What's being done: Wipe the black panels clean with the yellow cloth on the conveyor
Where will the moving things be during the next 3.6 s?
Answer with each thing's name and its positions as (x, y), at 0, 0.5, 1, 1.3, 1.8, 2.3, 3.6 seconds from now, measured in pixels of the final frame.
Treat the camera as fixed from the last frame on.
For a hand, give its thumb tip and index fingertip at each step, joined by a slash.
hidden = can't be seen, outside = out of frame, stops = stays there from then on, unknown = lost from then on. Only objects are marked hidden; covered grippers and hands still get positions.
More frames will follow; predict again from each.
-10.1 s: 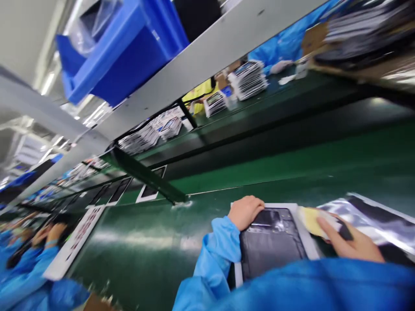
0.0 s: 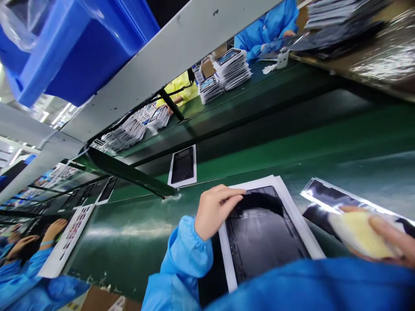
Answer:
yellow wiping cloth: hidden (280, 200) (275, 195) (273, 198) (272, 197) stops

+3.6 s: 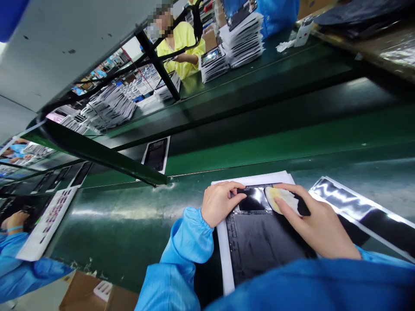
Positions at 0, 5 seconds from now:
yellow wiping cloth: (281, 200) outside
black panel on white sheet: (266, 238) (317, 127)
left hand: (242, 195)/(245, 189) (291, 126)/(284, 121)
right hand: (280, 202)/(277, 189) outside/(406, 290)

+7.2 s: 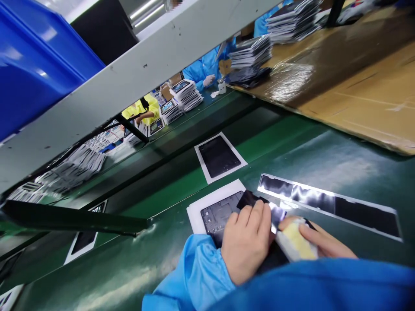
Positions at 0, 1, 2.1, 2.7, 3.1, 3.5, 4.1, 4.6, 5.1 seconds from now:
yellow wiping cloth: (297, 239) (247, 197) (240, 203) stops
glossy black film piece: (261, 207) (231, 207) (230, 210) stops
left hand: (269, 228)/(269, 207) (211, 209)/(216, 202) stops
right hand: (294, 225)/(270, 220) (247, 194)/(243, 190) (240, 203)/(236, 194) (240, 204)/(236, 195) (240, 204)/(236, 195) (240, 204)/(235, 195) (239, 205)/(235, 195) stops

